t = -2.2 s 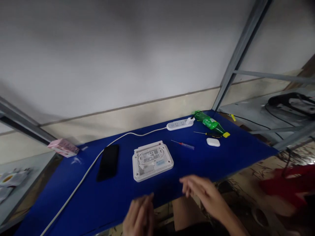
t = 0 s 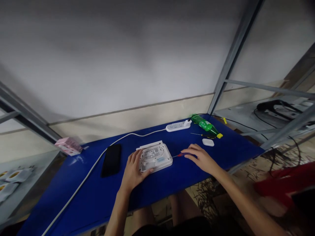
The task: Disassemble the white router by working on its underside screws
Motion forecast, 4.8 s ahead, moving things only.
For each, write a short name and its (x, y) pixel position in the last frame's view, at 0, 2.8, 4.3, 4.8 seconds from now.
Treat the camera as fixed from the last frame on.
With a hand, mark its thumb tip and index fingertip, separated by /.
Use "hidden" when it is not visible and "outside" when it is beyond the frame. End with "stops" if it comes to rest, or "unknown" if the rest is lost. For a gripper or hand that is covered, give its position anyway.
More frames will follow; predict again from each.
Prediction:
right hand: (184, 154)/(180, 153) (167, 156)/(167, 153) (165, 151)/(165, 151) (164, 151)/(163, 151)

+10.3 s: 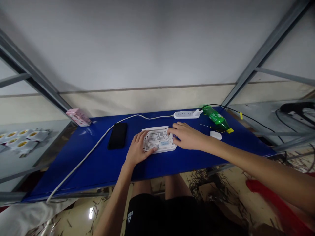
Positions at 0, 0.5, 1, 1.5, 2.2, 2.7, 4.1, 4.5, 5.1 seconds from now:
screwdriver with red and blue handle: (169, 134) (170, 133) (174, 131) (172, 135) (206, 149) (204, 149) (142, 131) hidden hidden
left hand: (155, 147)/(149, 131) (155, 147)/(149, 131) (156, 147)/(151, 129) (160, 147)/(157, 139) (182, 133)/(181, 135) (165, 132)/(164, 128) (152, 151)/(144, 132) stops
right hand: (173, 135)/(171, 138) (172, 136)/(170, 137) (176, 133)/(172, 132) (174, 132)/(172, 129) (209, 147)/(209, 148) (207, 146)/(207, 148) (144, 131)/(141, 130) (133, 131)/(137, 131) (137, 133)/(138, 129)

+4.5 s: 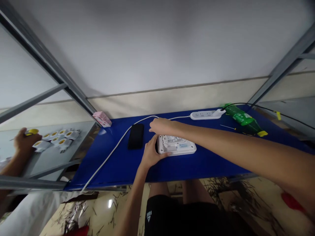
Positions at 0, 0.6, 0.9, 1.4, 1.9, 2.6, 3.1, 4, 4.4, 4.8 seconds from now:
left hand: (169, 153)/(161, 134) (169, 153)/(159, 133) (170, 153)/(160, 133) (170, 153)/(161, 133) (170, 153)/(161, 133) (143, 141)/(136, 136) (128, 142)/(128, 141) (134, 141)/(129, 142) stops
right hand: (150, 132)/(155, 133) (154, 134)/(156, 131) (162, 133)/(162, 136) (157, 131)/(154, 129) (156, 129)/(155, 128) (157, 131)/(156, 127) (156, 130)/(156, 127) (157, 130)/(156, 129) stops

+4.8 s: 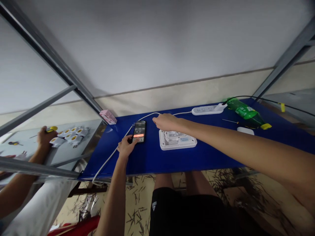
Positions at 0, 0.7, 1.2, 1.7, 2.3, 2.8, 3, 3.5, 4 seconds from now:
left hand: (137, 138)/(133, 137) (137, 138)/(132, 134) (142, 140)/(139, 134) (142, 140)/(137, 132) (140, 134)/(136, 129) (140, 132)/(137, 126) (140, 131)/(137, 127) (141, 134)/(140, 129) (139, 133)/(137, 127)

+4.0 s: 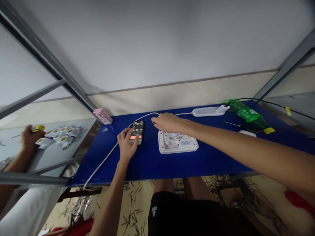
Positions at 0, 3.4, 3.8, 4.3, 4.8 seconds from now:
left hand: (136, 134)/(135, 128) (167, 148)/(161, 132) stops

